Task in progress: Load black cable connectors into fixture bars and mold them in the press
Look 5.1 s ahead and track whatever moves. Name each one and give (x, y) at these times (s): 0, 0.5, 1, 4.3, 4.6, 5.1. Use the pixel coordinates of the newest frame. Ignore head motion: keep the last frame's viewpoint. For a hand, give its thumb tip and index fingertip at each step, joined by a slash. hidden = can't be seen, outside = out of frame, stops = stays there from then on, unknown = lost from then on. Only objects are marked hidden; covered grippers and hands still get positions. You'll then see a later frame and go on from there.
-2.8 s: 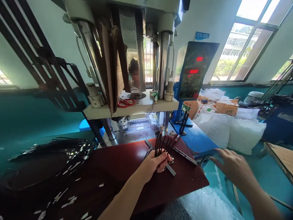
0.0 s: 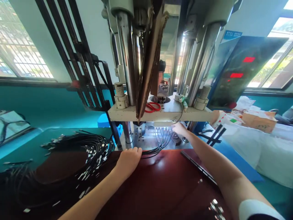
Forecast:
bundle of black cables with connectors: (128, 156) (130, 144) (137, 153) (141, 154) (147, 151) (151, 150)
left hand: (135, 153)/(137, 154) (138, 139)/(140, 142) (146, 149)/(147, 151) (152, 124)/(153, 124) (163, 134)/(164, 129) (166, 134)/(163, 130)

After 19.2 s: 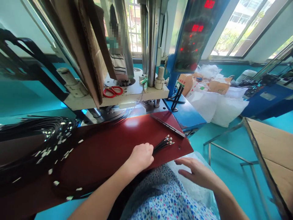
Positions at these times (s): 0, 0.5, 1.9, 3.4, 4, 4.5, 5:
metal fixture bar: (168, 126) (168, 126) (155, 127) (153, 129) (154, 128) (152, 129) (149, 130)
bundle of black cables with connectors: (57, 180) (51, 184) (43, 191) (46, 193) stops
left hand: (148, 154)/(149, 155) (154, 151)/(151, 159) (153, 143)/(150, 146) (156, 141)/(155, 146) (151, 137)/(149, 140) stops
right hand: (180, 167)/(175, 161) (158, 129)/(151, 129) (161, 135)/(158, 130) (159, 137)/(156, 131) (159, 136)/(157, 130) (158, 137)/(156, 131) (156, 138)/(154, 133)

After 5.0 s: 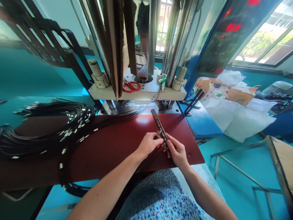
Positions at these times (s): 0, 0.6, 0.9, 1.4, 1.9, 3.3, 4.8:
left hand: (164, 140)/(161, 143) (158, 131)/(157, 137) (161, 136)/(157, 137) (161, 136)/(158, 139) (161, 136)/(158, 139) (157, 131)/(153, 136) (153, 131)/(150, 134)

